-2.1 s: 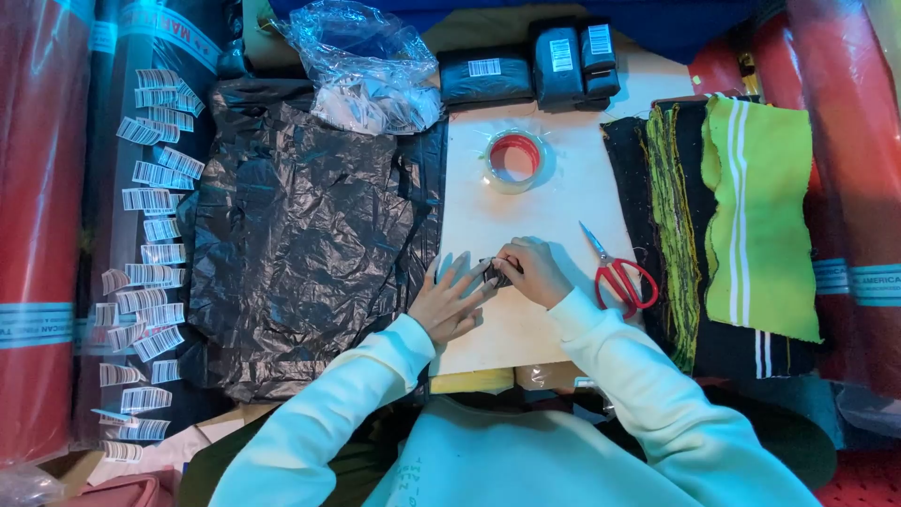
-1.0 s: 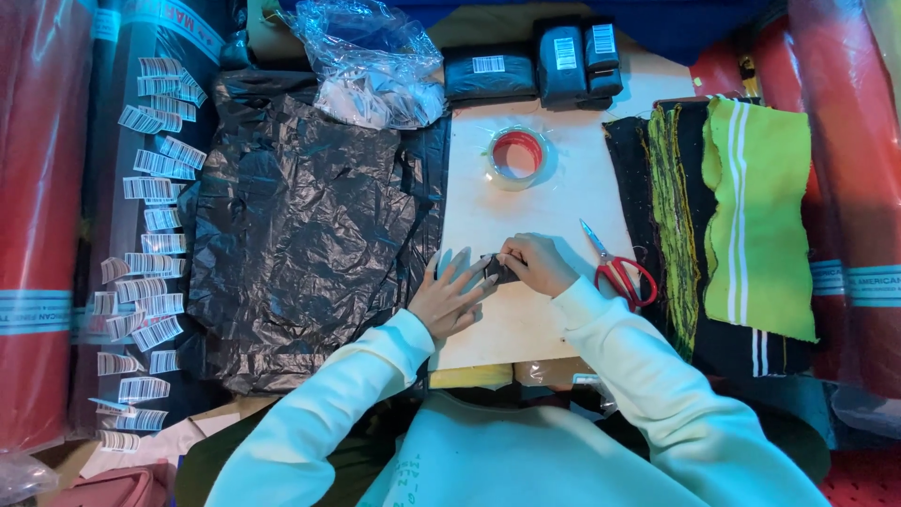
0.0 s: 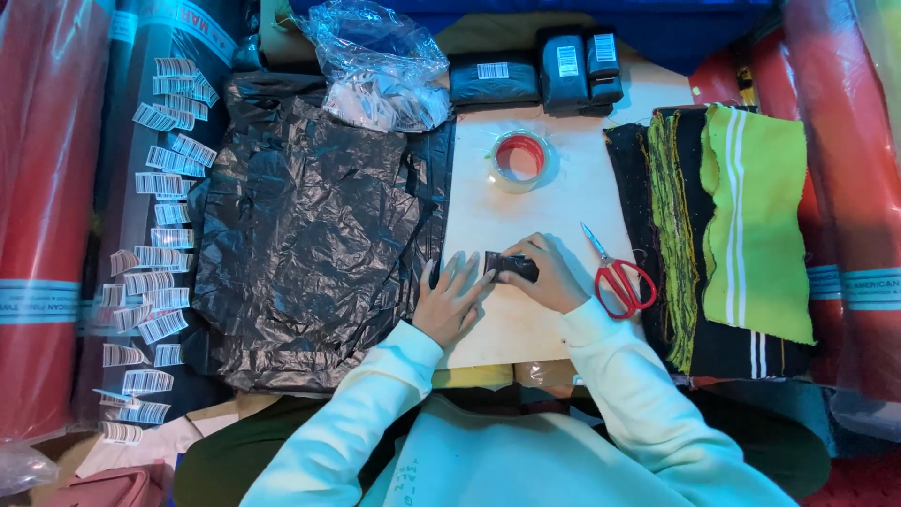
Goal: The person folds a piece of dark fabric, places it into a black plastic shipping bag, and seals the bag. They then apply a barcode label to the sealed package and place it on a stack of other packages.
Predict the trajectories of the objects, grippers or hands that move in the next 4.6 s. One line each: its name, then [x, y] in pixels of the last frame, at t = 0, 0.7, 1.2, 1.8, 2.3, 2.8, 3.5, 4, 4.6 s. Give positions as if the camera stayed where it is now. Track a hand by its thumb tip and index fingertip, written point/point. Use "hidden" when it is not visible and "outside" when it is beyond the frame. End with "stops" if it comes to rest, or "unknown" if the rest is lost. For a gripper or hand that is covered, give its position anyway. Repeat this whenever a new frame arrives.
small black wrapped package: [511, 266] [498, 265] [503, 262] [503, 247] [504, 254] [503, 256] [506, 260] stops
left hand: [475, 301]/[494, 272] [482, 256]/[482, 252] [486, 246]/[488, 242] [488, 246]/[492, 230] [483, 249]/[491, 241] [481, 246]/[491, 246] [487, 253]/[487, 265] [479, 253]/[490, 271] [488, 250]/[487, 275]
right hand: [503, 273]/[503, 257] [505, 264]/[502, 259] [525, 246]/[518, 239] [523, 248]/[517, 237] [523, 253]/[517, 241] [519, 255]/[512, 243] [528, 248]/[513, 246] [523, 241]/[508, 243] [522, 243]/[506, 247]

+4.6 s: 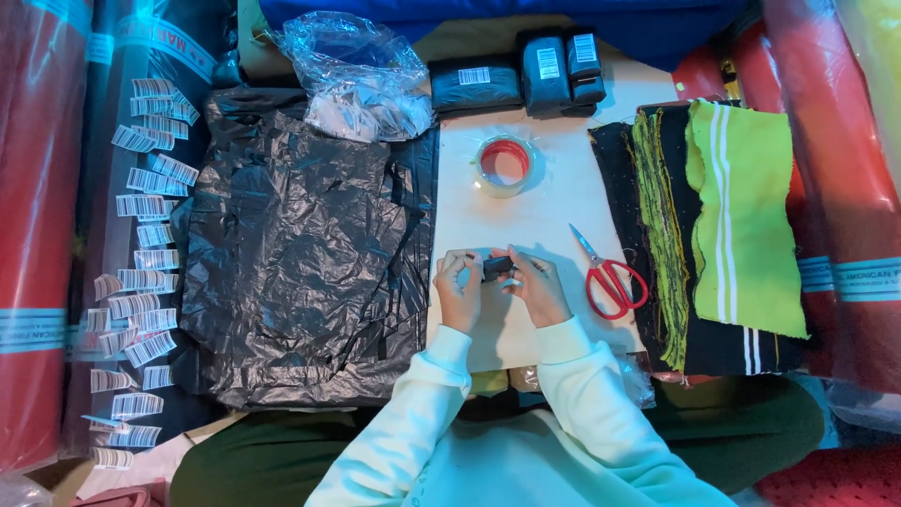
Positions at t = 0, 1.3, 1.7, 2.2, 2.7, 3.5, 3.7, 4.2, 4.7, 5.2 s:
small black wrapped package: [497, 266] [491, 279] [488, 276] [498, 255] [497, 258] [500, 253] [505, 249] [506, 272] [504, 269] [501, 258]
left hand: [475, 256]/[476, 282] [487, 257]/[489, 256] [489, 264]/[487, 258] [471, 257]/[473, 262] [469, 247]/[469, 271] [469, 248]/[473, 254] [476, 251]/[486, 236] [491, 280]/[491, 250] [494, 285]/[488, 257] [488, 279]/[478, 246]
right hand: [509, 247]/[494, 252] [511, 253]/[501, 260] [505, 267]/[502, 261] [524, 252]/[519, 250] [514, 252]/[511, 255] [517, 250]/[515, 246] [510, 259]/[512, 242] [511, 285]/[510, 263] [517, 277]/[517, 258] [516, 259]/[524, 241]

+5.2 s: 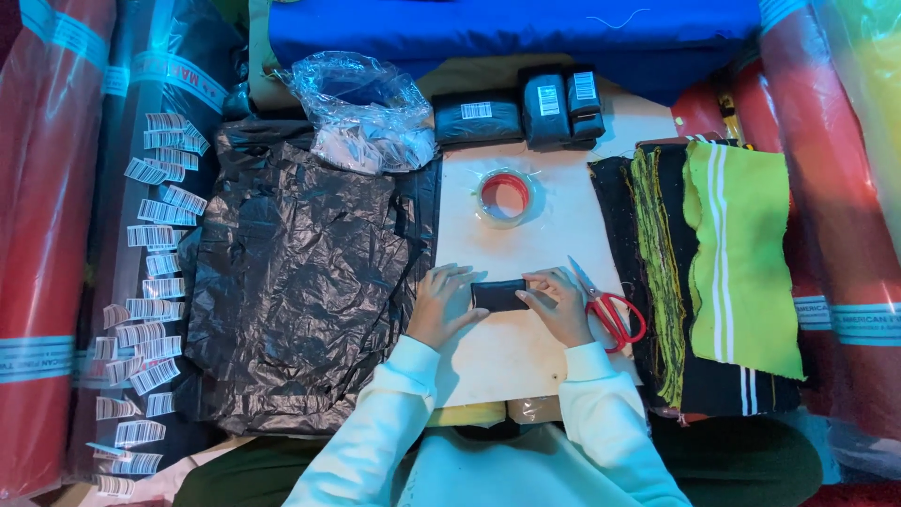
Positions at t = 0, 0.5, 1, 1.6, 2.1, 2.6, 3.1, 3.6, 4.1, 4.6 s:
white barcode label: [145, 172] [145, 172] [145, 172] [144, 172] [433, 223] [510, 290] [504, 294] stops
left hand: [487, 314]/[478, 280] [191, 196]/[205, 196] [156, 178]/[167, 178] [138, 174]/[145, 183] [416, 227]/[421, 241] [486, 284]/[486, 293] [477, 278]/[481, 295] [483, 295]/[477, 300] stops
right hand: [515, 293]/[523, 275] [521, 293]/[525, 276] [525, 295]/[525, 282] [525, 294]/[525, 280] [526, 292]/[529, 276] [525, 284]/[527, 283] [525, 291]/[528, 300] [520, 290]/[521, 298] stops

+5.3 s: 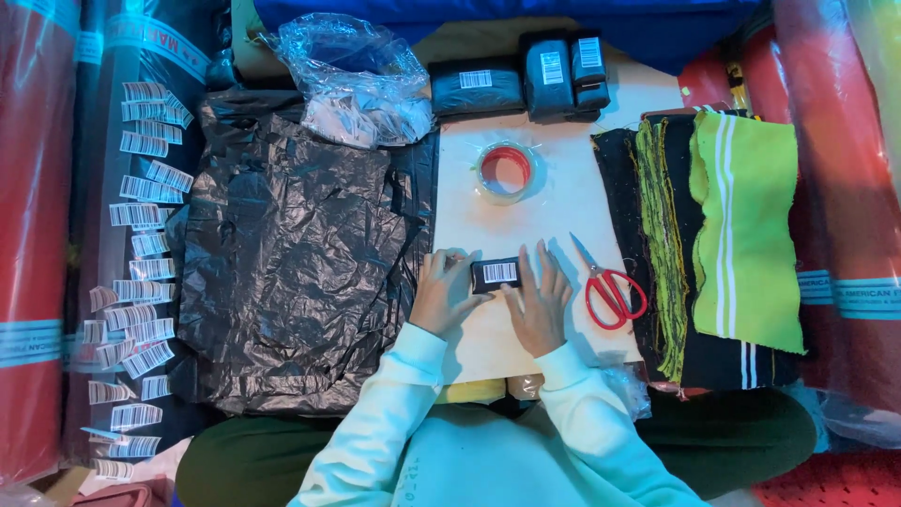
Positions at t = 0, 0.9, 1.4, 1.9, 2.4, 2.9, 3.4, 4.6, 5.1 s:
small black wrapped package: [497, 275] [499, 272] [499, 270] [497, 269] [497, 276] [497, 278] [548, 240] [588, 49] [587, 48]
white barcode label: [498, 273] [495, 272] [495, 272] [495, 271] [496, 275] [496, 276] [549, 239] [590, 45] [588, 44]
left hand: [488, 298]/[475, 255] [484, 294]/[474, 262] [505, 290]/[505, 250] [492, 291]/[470, 248] [490, 283]/[478, 244] [496, 283]/[471, 246] [499, 287]/[466, 244] [504, 284]/[476, 241] [503, 282]/[476, 241]
right hand: [504, 286]/[521, 249] [502, 292]/[505, 264] [491, 280]/[499, 245] [485, 284]/[519, 242] [512, 267]/[516, 234] [502, 285]/[512, 248] [553, 275]/[575, 236] [561, 67]/[601, 54] [546, 228]/[550, 229]

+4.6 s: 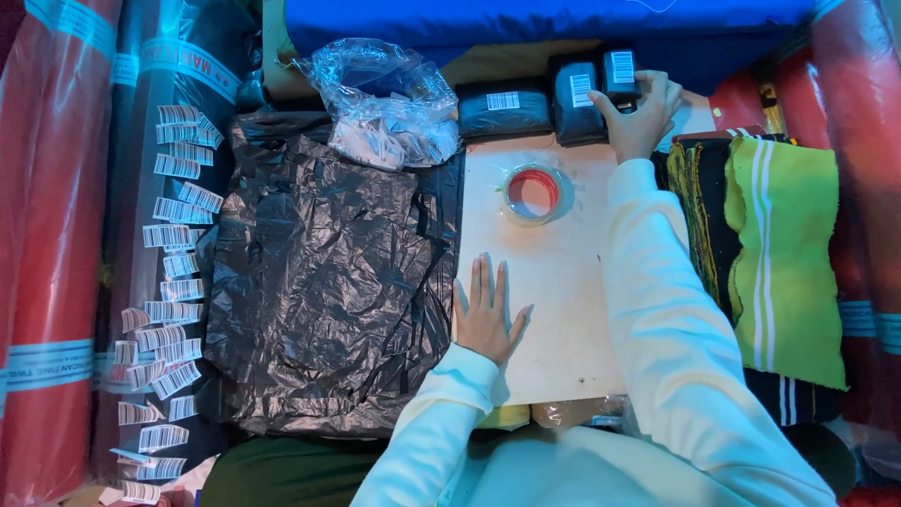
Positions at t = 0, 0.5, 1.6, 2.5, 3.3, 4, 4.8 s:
small black plastic bag: hidden hidden [468, 283] [531, 305] stops
red-handled scissors: [633, 306] [633, 306] [633, 306] [609, 214] [609, 230] stops
lime green striped fabric bunch: [786, 258] [786, 258] [786, 258] [786, 258] [824, 237] [793, 253] [796, 258]
left hand: [530, 306]/[502, 263] [530, 305]/[502, 262] [507, 313]/[509, 278] [533, 320]/[534, 285] stops
right hand: [592, 88]/[634, 75] [573, 250]/[577, 251] [577, 296]/[592, 273] [588, 237]/[612, 213] [816, 238]/[809, 246] [730, 234]/[755, 216] [708, 231]/[731, 226]

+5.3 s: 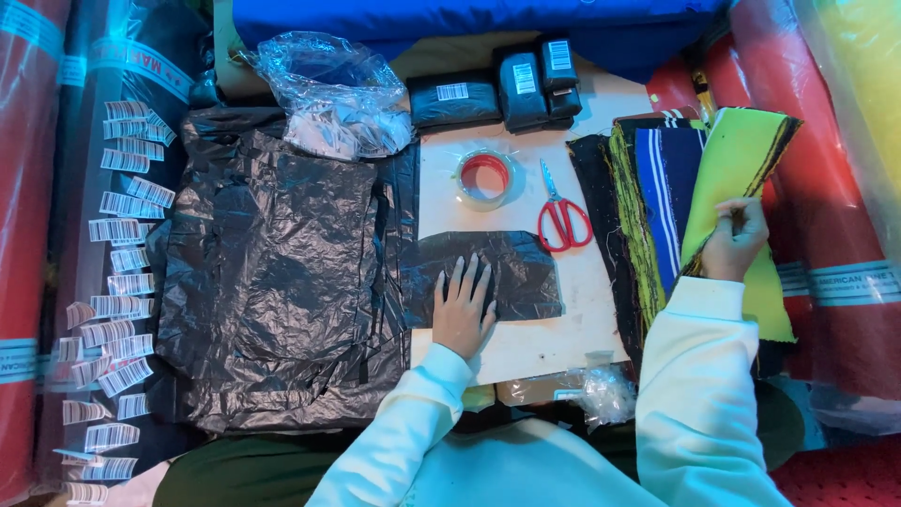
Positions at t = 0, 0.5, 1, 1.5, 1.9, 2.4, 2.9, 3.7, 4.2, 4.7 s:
lime green striped fabric bunch: [739, 211] [765, 195] [758, 193] [731, 206] [725, 215] [718, 228] stops
navy fabric with white stripes: [670, 197] [670, 197] [684, 203] [645, 238] [591, 283] [481, 290] [458, 295] [528, 299] [506, 274] [478, 280]
left hand: [495, 304]/[489, 267] [642, 238]/[664, 226] [701, 242]/[702, 231] [643, 321]/[647, 283] [578, 324]/[553, 278] [468, 274]/[476, 264] [461, 300]/[464, 273] [428, 308]/[430, 288] [411, 277]/[399, 257] [412, 276]/[416, 272]
right hand: [725, 217]/[720, 209] [735, 205]/[748, 173] [733, 202]/[755, 151] [674, 207]/[666, 180] [663, 273]/[702, 212] [680, 245]/[695, 224] [569, 208]/[569, 179] [582, 286]/[577, 257] [588, 248]/[596, 217] [429, 274]/[431, 260]

